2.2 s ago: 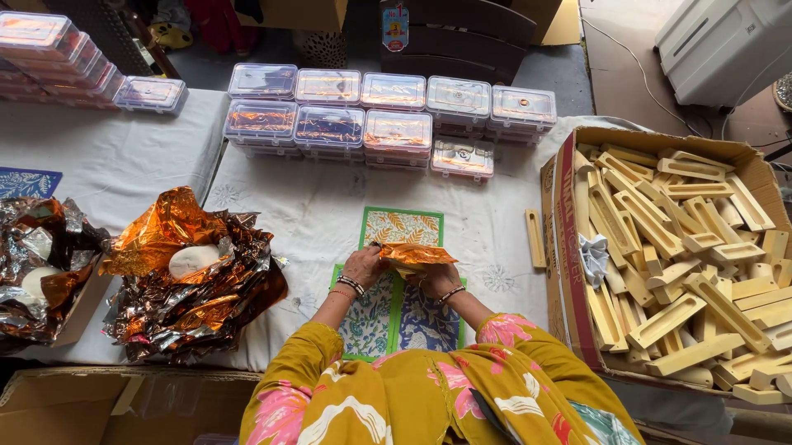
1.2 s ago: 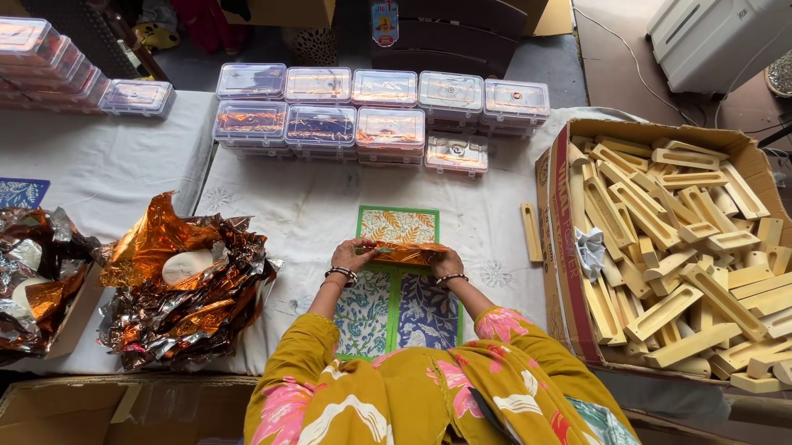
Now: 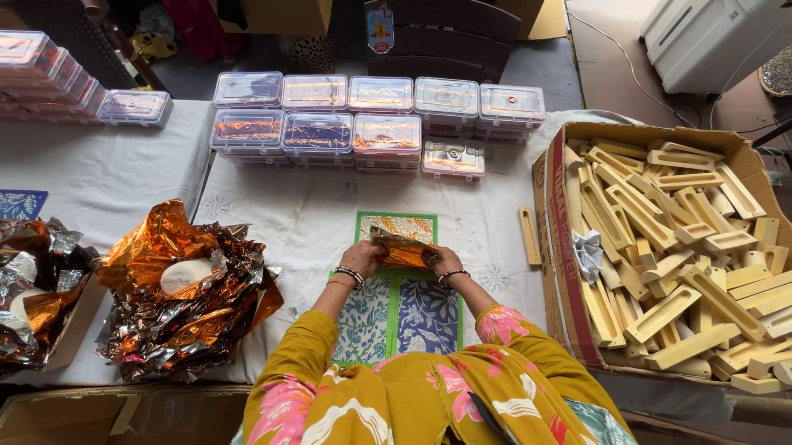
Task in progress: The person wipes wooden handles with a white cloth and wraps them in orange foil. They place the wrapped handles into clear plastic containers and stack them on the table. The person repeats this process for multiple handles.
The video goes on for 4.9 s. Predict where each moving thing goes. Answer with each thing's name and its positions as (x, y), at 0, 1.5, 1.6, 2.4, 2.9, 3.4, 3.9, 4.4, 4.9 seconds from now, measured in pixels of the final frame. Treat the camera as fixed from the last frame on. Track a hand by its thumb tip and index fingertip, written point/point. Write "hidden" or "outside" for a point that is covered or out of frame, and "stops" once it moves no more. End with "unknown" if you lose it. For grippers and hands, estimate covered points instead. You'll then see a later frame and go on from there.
left hand: (375, 259)/(383, 253) (385, 271)/(389, 257) (385, 271)/(388, 256) (378, 256)/(376, 254) (387, 273)/(386, 247) (381, 267)/(377, 252) (377, 253)/(375, 248) (375, 268)/(370, 247) (378, 264)/(369, 248)
right hand: (427, 258)/(423, 252) (426, 253)/(425, 249) (430, 251)/(428, 247) (412, 262)/(407, 248) (414, 259)/(408, 248) (414, 262)/(409, 247) (414, 251)/(414, 246) (416, 252)/(418, 244) (420, 258)/(421, 245)

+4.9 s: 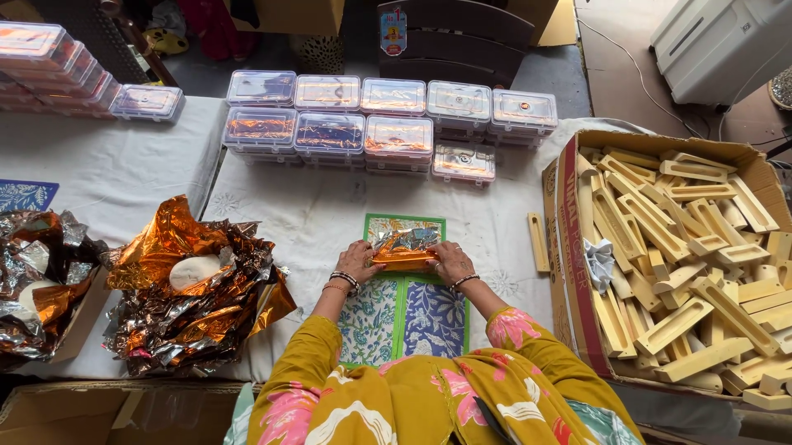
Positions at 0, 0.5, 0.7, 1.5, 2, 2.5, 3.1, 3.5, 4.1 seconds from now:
orange foil-wrapped handle bundle: (403, 256) (404, 250) (404, 249) (405, 249) (404, 253) (405, 252) (407, 257) (418, 242) (422, 236)
left hand: (385, 267)/(376, 251) (380, 251)/(385, 244) (384, 264)/(385, 246) (386, 248)/(385, 245) (384, 257)/(385, 246) (385, 251)/(386, 246) (386, 262)/(389, 247) (399, 252)/(396, 230) (391, 233)/(391, 223)
right hand: (428, 262)/(429, 249) (426, 252)/(427, 242) (424, 258)/(425, 241) (423, 246)/(423, 240) (425, 254)/(425, 242) (424, 247)/(423, 238) (430, 261)/(427, 245) (453, 236)/(445, 238) (453, 253)/(449, 229)

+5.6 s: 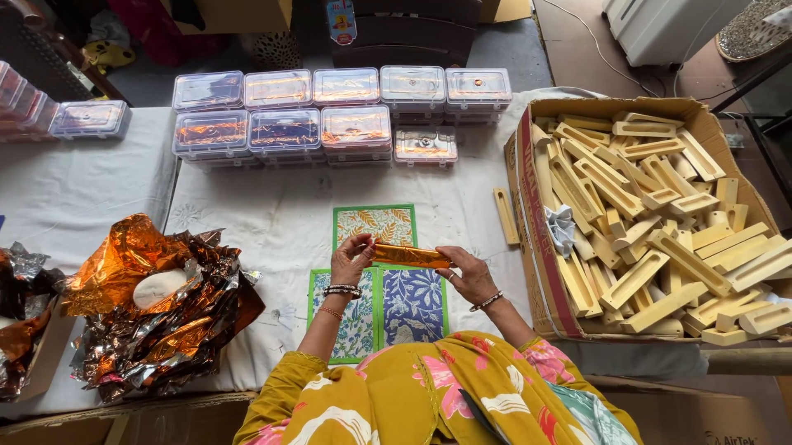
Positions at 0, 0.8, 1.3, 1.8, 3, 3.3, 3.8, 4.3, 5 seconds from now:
orange foil-wrapped handle bundle: (410, 256) (491, 208) (495, 214) stops
grooved wooden handle: (506, 216) (506, 216) (513, 214) (512, 245) hidden hidden hidden hidden (474, 173)
left hand: (373, 246)/(371, 236) (365, 281)/(367, 277) (363, 282)/(366, 277) (362, 286)/(365, 280) (363, 290)/(366, 285) (364, 289)/(367, 285) (364, 287)/(368, 282) (362, 287)/(367, 282) (375, 281)/(359, 264)
right hand: (438, 275)/(437, 250) (490, 228)/(506, 224) (505, 248)/(512, 234) (504, 270)/(513, 268) (629, 210)/(641, 206) (589, 210)/(598, 207) (547, 149)/(571, 140) (546, 147)/(560, 140) (510, 160)/(514, 171)

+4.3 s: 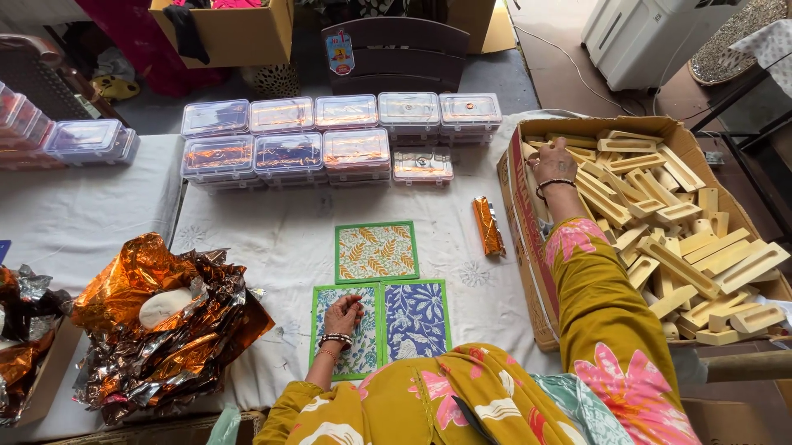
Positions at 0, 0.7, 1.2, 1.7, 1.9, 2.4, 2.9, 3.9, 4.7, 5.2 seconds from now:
grooved wooden handle: hidden (461, 187) (384, 285) (343, 289) (340, 284) (310, 268) (343, 238) (339, 269) (339, 290) (344, 267)
grooved wooden handle: hidden (462, 181) (397, 281) (360, 290) (360, 290) (329, 307) stops
small white cloth: (550, 238) (550, 238) (550, 238) (545, 234) (545, 242) (519, 230) (312, 271) (345, 284) (337, 264) (298, 290)
left hand: (358, 302)/(362, 297) (370, 295)/(354, 279) (398, 312)/(390, 292) (353, 305)/(341, 298) (349, 301)/(336, 300) (309, 271)/(318, 279) (326, 245)/(343, 240) (329, 263)/(347, 266) (317, 267)/(351, 291) (333, 265)/(351, 269)
right hand: (529, 162)/(542, 154) (494, 173)/(499, 184) (420, 273)/(422, 262) (549, 252)/(538, 237) (556, 255)/(541, 230) (530, 231)/(528, 220) (311, 274)/(307, 263) (331, 292)/(337, 270) (332, 261)/(333, 253) (303, 292)/(298, 281)

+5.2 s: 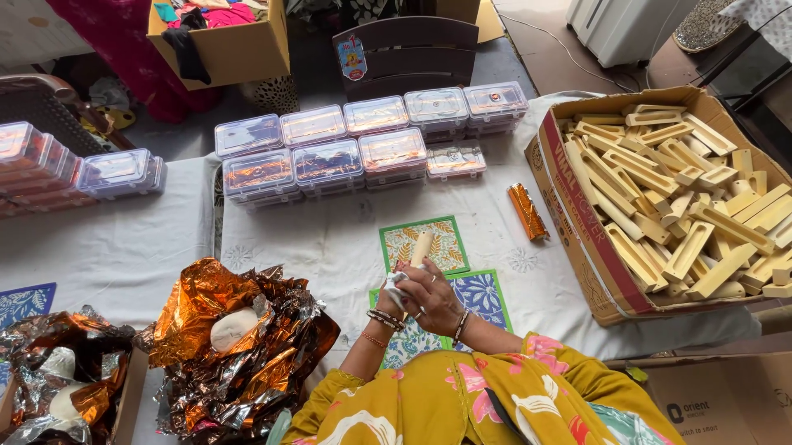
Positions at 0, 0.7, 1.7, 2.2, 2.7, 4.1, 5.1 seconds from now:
grooved wooden handle: (416, 262) (415, 258) (420, 269) (423, 248) (432, 274) (407, 262) (407, 262)
grooved wooden handle: (409, 303) (409, 303) (409, 303) (409, 303) hidden (420, 286) (434, 250)
small white cloth: (396, 287) (398, 283) (435, 247) (411, 265) (443, 230) (465, 269) (417, 277)
left hand: (404, 262)/(423, 263) (395, 264)/(409, 256) (404, 269)/(402, 258) (405, 264)/(424, 274) (423, 273)/(434, 279) (414, 301)/(406, 292) (422, 267)/(427, 261)
right hand: (409, 287)/(406, 276) (406, 291)/(400, 277) (441, 264)/(433, 250) (419, 266)/(422, 261) (451, 221)/(456, 231) (470, 273)/(467, 266) (418, 287)/(418, 275)

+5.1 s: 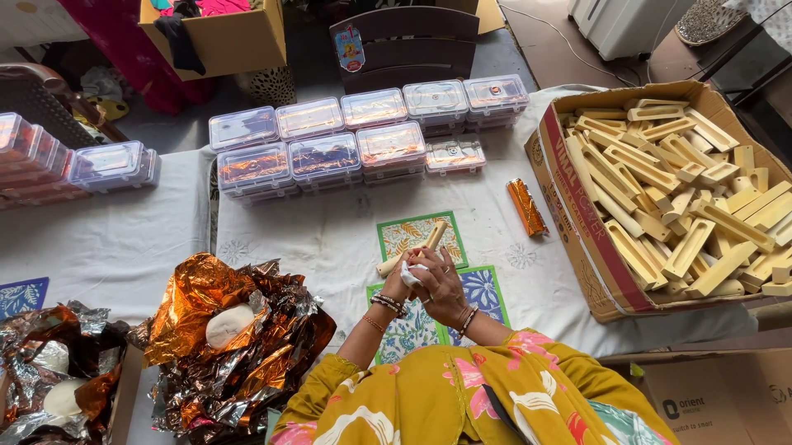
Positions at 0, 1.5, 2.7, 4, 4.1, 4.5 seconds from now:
grooved wooden handle: (428, 246) (424, 243) (423, 263) (414, 279) stops
small white cloth: (410, 273) (409, 266) (455, 229) (462, 274) stops
left hand: (416, 262)/(422, 257) (388, 251)/(414, 244) (409, 277)/(417, 271) (393, 266)/(380, 250) (393, 268)/(386, 259) (397, 275)/(391, 261)
right hand: (411, 284)/(411, 271) (410, 273)/(407, 260) (442, 243)/(445, 229) (469, 288)/(466, 269) stops

